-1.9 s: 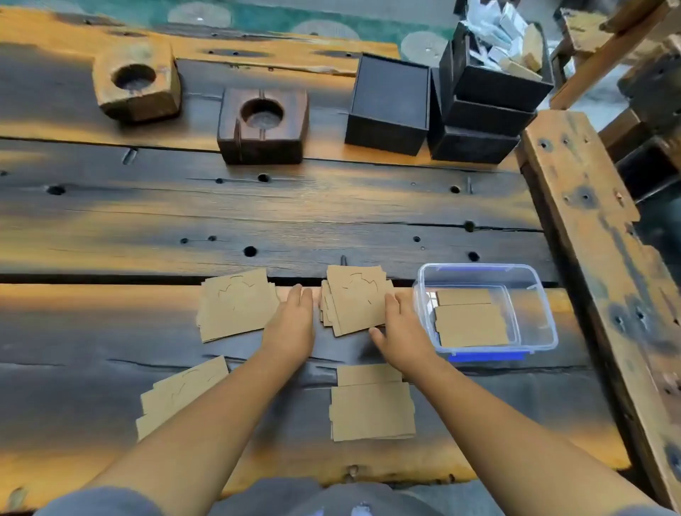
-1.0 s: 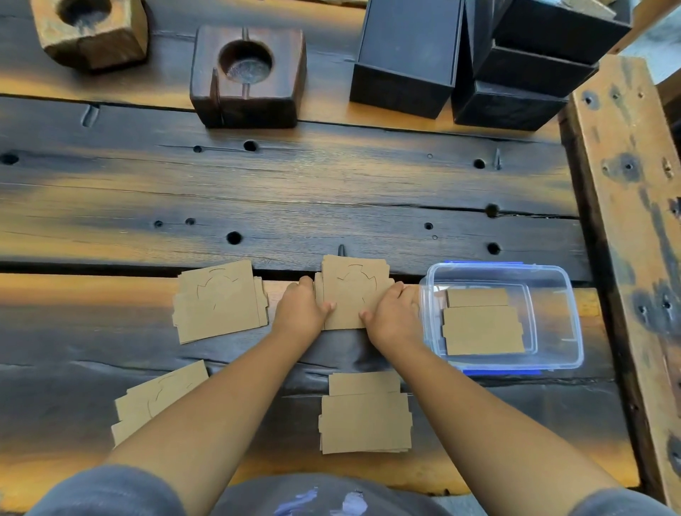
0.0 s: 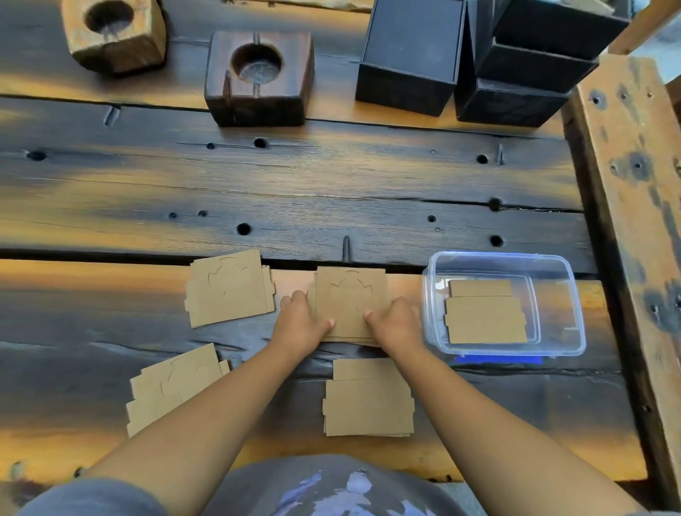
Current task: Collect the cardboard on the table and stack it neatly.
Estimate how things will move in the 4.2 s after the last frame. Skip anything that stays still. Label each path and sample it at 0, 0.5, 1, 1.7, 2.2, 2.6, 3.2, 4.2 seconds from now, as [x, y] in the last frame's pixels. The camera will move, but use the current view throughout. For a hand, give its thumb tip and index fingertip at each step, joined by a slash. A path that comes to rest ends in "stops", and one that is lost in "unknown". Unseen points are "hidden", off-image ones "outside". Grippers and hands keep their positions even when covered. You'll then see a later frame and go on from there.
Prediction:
stack of brown cardboard sheets: [350, 304] [355, 366] [367, 399] [351, 410] [222, 405] [170, 395] [169, 393] [193, 350]
left hand: [333, 319]/[309, 305] [327, 377]/[317, 367] [342, 415]/[327, 398] [327, 428]/[317, 424] [200, 426]/[187, 426] [148, 413]/[128, 416] [145, 415]/[120, 412] [178, 368]/[159, 366]
right hand: [367, 311]/[387, 310] [380, 377]/[395, 367] [391, 411]/[410, 392] [373, 412]/[390, 402] [256, 402]/[275, 390] [204, 393]/[227, 380] [198, 390]/[228, 368] [219, 351]/[244, 335]

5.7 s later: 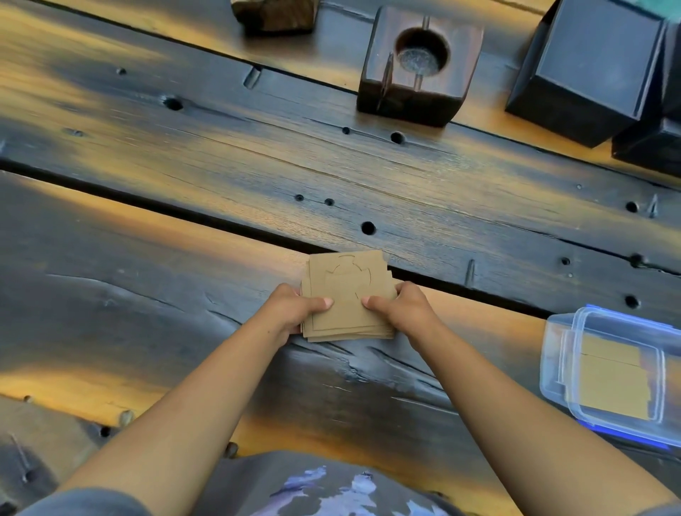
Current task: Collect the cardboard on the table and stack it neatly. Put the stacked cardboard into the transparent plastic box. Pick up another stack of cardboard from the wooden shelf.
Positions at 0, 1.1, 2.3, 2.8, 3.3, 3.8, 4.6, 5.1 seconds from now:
stack of brown cardboard sheets: [348, 294] [547, 483] outside [652, 375] [617, 376] [625, 382] [641, 382] [641, 382]
left hand: [332, 302]/[322, 299] [539, 509]/[492, 471] outside/[658, 385] [651, 385]/[614, 362] [614, 388]/[582, 369] [614, 398]/[582, 375] outside outside
right hand: [361, 300]/[380, 296] outside/[596, 497] outside outside [649, 394]/[652, 384] [667, 398]/[667, 391] outside outside

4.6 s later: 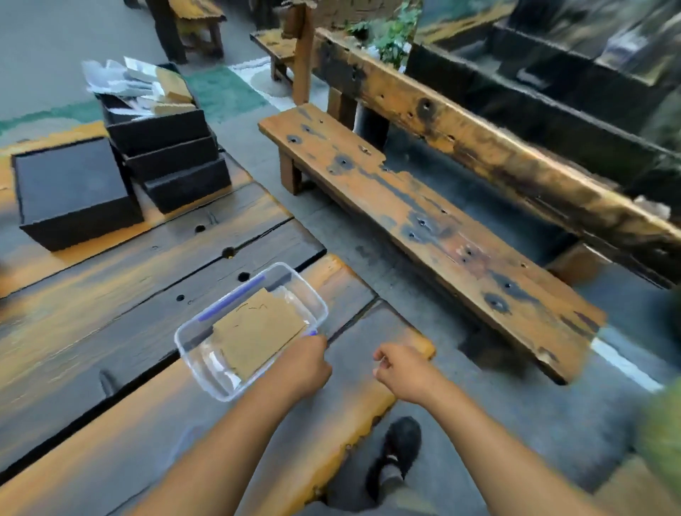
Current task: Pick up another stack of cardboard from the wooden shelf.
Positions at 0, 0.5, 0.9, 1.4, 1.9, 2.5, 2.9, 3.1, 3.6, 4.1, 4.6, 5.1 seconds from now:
left hand: [316, 363]/[319, 358] [530, 442]/[533, 427] outside outside unknown
right hand: [375, 368]/[375, 360] [578, 511]/[580, 507] outside outside unknown

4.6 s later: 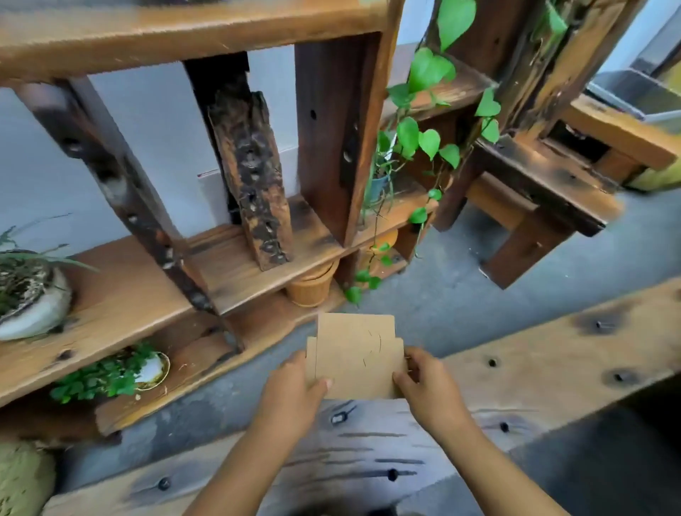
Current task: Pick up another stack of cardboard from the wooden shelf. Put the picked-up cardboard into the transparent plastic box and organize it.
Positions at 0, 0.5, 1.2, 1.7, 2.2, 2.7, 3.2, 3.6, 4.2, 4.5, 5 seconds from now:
stack of brown cardboard sheets: [355, 356] [472, 437] outside outside outside hidden hidden outside outside outside outside
left hand: [329, 374]/[319, 359] [442, 443]/[429, 448] outside outside outside unknown
right hand: [398, 375]/[391, 356] [529, 481]/[520, 461] outside outside outside unknown

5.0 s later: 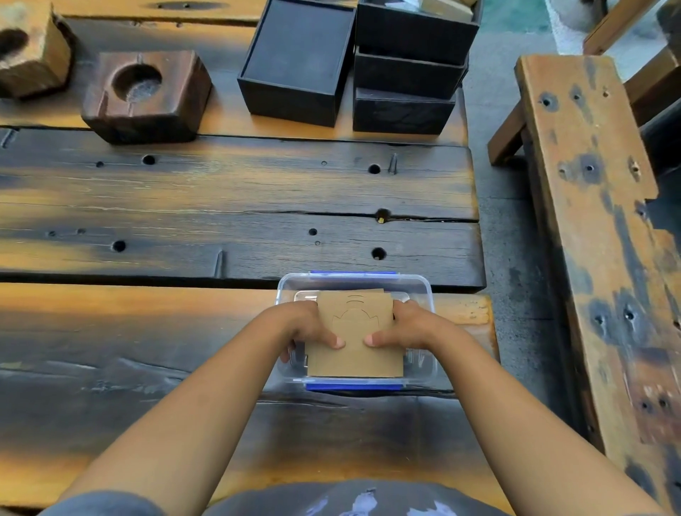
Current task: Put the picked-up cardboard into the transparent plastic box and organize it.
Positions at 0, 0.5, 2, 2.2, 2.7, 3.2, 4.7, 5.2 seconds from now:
stack of brown cardboard sheets: [354, 335] [355, 339] [354, 344] [355, 345] stops
left hand: [346, 346]/[321, 324] [351, 346]/[326, 326] [353, 347]/[318, 319] [333, 351]/[316, 333] [329, 368]/[329, 346] [343, 343]/[332, 333] [344, 353]/[316, 340] [346, 353]/[317, 334]
right hand: [362, 342]/[374, 314] [359, 338]/[382, 313] [361, 351]/[392, 305] [366, 355]/[402, 322] [362, 352]/[394, 335] [365, 358]/[392, 331] [370, 343]/[395, 334] [371, 338]/[396, 323]

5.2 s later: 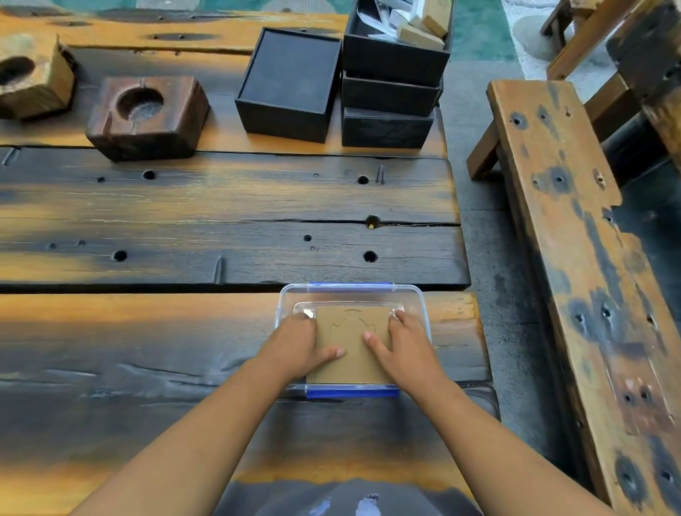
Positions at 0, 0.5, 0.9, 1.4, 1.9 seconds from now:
left hand: [344, 346]/[316, 331] [348, 345]/[317, 334] [343, 361]/[316, 338] stops
right hand: [367, 332]/[389, 319] [361, 328]/[383, 345] [357, 344]/[374, 331] [365, 360]/[387, 326] [363, 361]/[389, 330]

